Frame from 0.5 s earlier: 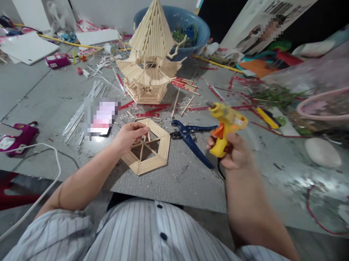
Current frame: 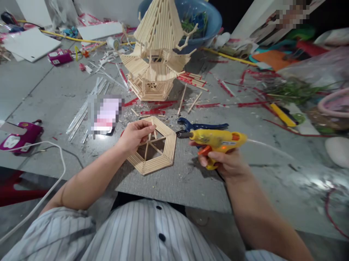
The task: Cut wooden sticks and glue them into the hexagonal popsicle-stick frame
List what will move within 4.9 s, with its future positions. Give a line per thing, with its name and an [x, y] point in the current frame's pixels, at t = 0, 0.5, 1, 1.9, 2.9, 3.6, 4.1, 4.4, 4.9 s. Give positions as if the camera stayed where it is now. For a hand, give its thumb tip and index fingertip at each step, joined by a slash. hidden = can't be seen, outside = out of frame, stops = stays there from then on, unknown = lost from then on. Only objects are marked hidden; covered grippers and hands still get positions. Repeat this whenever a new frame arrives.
yellow hot glue gun: [217, 141] [207, 153] [200, 158] [198, 159] [200, 158] [201, 158] [216, 146] [214, 145] [213, 146]
short wooden stick: [154, 130] [155, 129] [157, 131] [159, 133] [159, 135] [160, 135] [162, 144] [164, 147] [164, 147]
left hand: [156, 127]/[152, 130] [156, 127]/[153, 130] [158, 128]/[155, 133] [160, 130]/[157, 134] [161, 131]/[158, 136] [162, 133]/[159, 136] [167, 141]/[163, 143] [168, 146]/[165, 146] [168, 146]/[166, 147]
right hand: [207, 154]/[201, 145] [190, 161]/[193, 154] [184, 161]/[189, 157] [182, 161]/[189, 158] [183, 161]/[188, 156] [182, 162]/[188, 157] [203, 154]/[201, 152] [202, 152]/[200, 150] [201, 153]/[200, 154]

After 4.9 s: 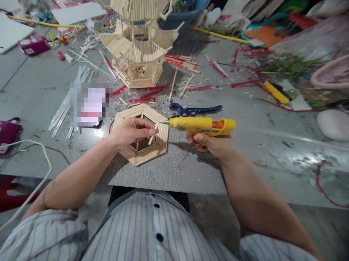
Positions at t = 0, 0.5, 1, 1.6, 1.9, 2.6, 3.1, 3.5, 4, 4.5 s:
yellow hot glue gun: [203, 126] [204, 126] [204, 126] [204, 127] [204, 126] [205, 128] [213, 123] stops
short wooden stick: [153, 134] [153, 134] [153, 134] [154, 134] [153, 134] [153, 134] [150, 142] [149, 143] stops
left hand: [157, 133]/[156, 134] [158, 134]/[156, 134] [158, 133]/[155, 134] [157, 134]/[155, 134] [158, 135]/[156, 135] [157, 133]/[155, 134] [151, 142]/[150, 144] [150, 144]/[151, 145] stops
right hand: [192, 136]/[192, 138] [192, 136]/[192, 138] [191, 136]/[192, 136] [191, 137]/[192, 138] [189, 136]/[191, 137] [190, 138]/[192, 139] [201, 133]/[199, 133] [206, 131]/[200, 131] stops

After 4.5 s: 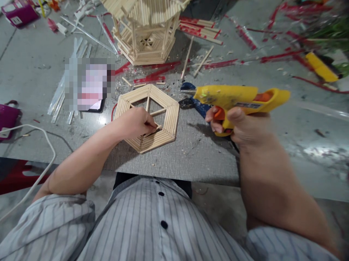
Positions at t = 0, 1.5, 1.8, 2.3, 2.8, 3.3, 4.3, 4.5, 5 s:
right hand: [229, 111]/[218, 113] [227, 113]/[213, 108] [229, 113]/[215, 107] [226, 113]/[216, 114] [225, 114]/[215, 114] [225, 114]/[216, 115] [224, 114]/[213, 109] [226, 114]/[215, 114] [226, 115]/[213, 108]

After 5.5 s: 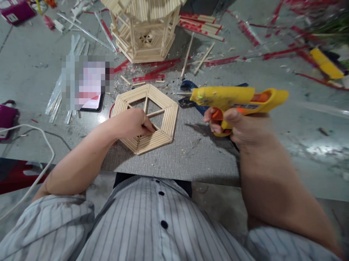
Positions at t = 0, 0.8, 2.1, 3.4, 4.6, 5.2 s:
yellow hot glue gun: [238, 100] [238, 100] [235, 101] [264, 75] [236, 88] [222, 93]
hexagonal wooden stick frame: [145, 117] [145, 117] [145, 117] [142, 119] [153, 117] [149, 117]
left hand: [150, 134]/[154, 135] [151, 133]/[153, 135] [150, 133]/[153, 135] [139, 121]/[132, 120] [138, 110]/[151, 112] [131, 98]/[136, 97]
right hand: [227, 114]/[214, 106] [224, 113]/[212, 106] [224, 113]/[213, 110] [258, 76]/[251, 78] [232, 93]/[222, 94] [233, 94]/[210, 99]

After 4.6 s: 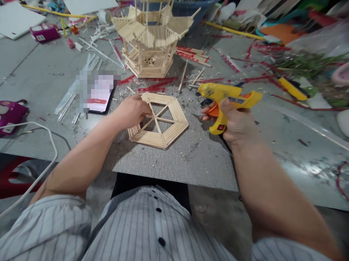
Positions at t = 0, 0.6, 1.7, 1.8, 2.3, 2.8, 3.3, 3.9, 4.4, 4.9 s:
yellow hot glue gun: [226, 98] [216, 102] [249, 87] [253, 85] [264, 81] [273, 78] [273, 78] [259, 84] [256, 83] [255, 84]
short wooden stick: [194, 86] [194, 86] [194, 86] [194, 86] [194, 86] hidden hidden [171, 114] [169, 117] [172, 120]
left hand: [142, 115]/[154, 118] [137, 104]/[141, 104] [128, 96]/[131, 95] [132, 98]/[134, 96] [159, 96]/[162, 92] [202, 90]/[212, 84] [210, 80]/[206, 82] [158, 117]/[156, 119] [163, 121]/[164, 121] [165, 122]/[166, 123]
right hand: [223, 100]/[215, 103] [224, 102]/[205, 108] [266, 86]/[231, 98] [269, 84]/[233, 97] [277, 76]/[245, 92] [304, 72]/[251, 90] [295, 72]/[251, 90] [277, 81]/[239, 95] [274, 81]/[237, 97] [270, 81]/[237, 97]

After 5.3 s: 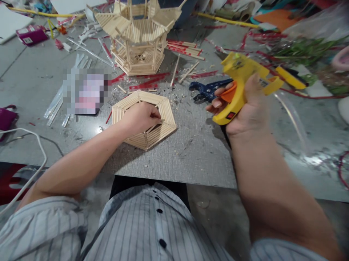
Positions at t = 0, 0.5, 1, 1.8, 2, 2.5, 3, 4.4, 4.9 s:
yellow hot glue gun: [245, 75] [246, 74] [244, 74] [243, 74] [243, 74] [244, 74] [244, 73] [302, 65] [275, 95]
short wooden stick: [160, 120] [159, 125] [157, 127] [156, 126] [156, 126] [156, 126] [156, 127] [157, 126] [159, 122]
left hand: [157, 120]/[159, 121] [153, 127]/[157, 126] [151, 130]/[155, 130] [151, 129]/[152, 131] [150, 128]/[152, 130] [150, 129]/[150, 131] [156, 128]/[148, 134] [155, 126]/[156, 128] [156, 121]/[156, 122]
right hand: [257, 71]/[229, 89] [260, 71]/[229, 89] [255, 74]/[228, 90] [257, 76]/[228, 91] [260, 74]/[228, 90] [260, 75]/[229, 90] [256, 71]/[229, 90] [325, 45]/[277, 71] [271, 95]/[272, 93]

